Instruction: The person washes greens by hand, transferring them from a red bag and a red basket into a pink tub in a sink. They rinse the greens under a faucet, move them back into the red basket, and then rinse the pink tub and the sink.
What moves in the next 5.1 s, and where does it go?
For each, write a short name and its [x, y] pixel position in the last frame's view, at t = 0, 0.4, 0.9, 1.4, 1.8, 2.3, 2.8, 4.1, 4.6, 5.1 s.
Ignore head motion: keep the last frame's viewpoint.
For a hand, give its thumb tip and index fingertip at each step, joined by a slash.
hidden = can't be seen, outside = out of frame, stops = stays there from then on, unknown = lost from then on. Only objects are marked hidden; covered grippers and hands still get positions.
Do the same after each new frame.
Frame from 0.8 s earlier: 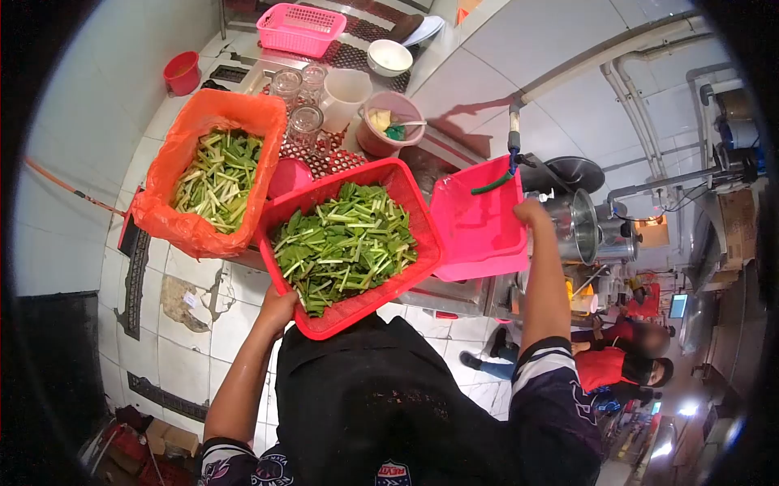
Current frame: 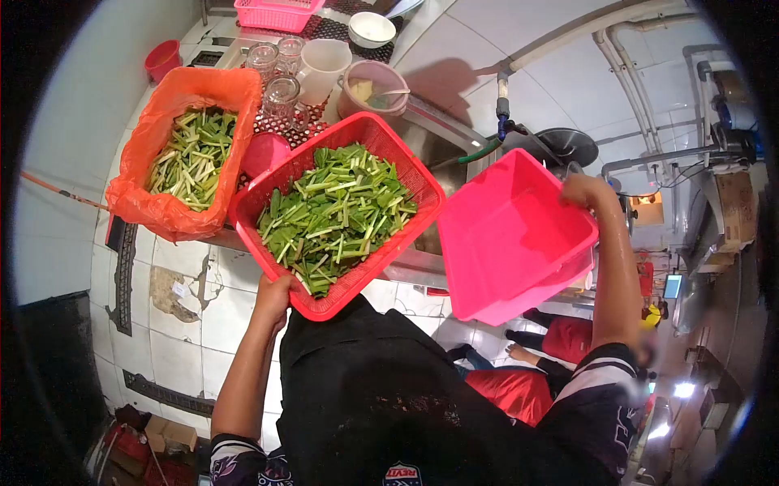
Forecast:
red basket of chopped greens: [336, 216] [321, 216] [310, 211] [308, 211] [276, 199] [292, 242] [306, 255] [304, 296] [294, 270] [292, 262]
pink plastic tub: [516, 237] [474, 249] [461, 230] [452, 234] [331, 234] [354, 182] hidden [267, 206] [294, 196] [293, 181]
green leaf scraps: hidden hidden hidden hidden hidden hidden hidden [359, 200] [372, 206] [378, 212]
left hand: [292, 279]/[294, 270] [305, 297]/[303, 277] [305, 296]/[303, 276] [311, 300]/[305, 277] [312, 296]/[309, 277] [309, 295]/[299, 282] [311, 296]/[298, 278] [320, 307]/[297, 312] [334, 311]/[311, 308] [348, 310]/[328, 306]
right hand: [562, 204]/[566, 204] [544, 228]/[546, 229] [508, 201]/[505, 199] [517, 227]/[513, 224] [381, 267]/[376, 262] [378, 274]/[351, 276] [357, 291]/[341, 288] [359, 212]/[360, 205] [366, 216]/[369, 214] [380, 220]/[380, 219]

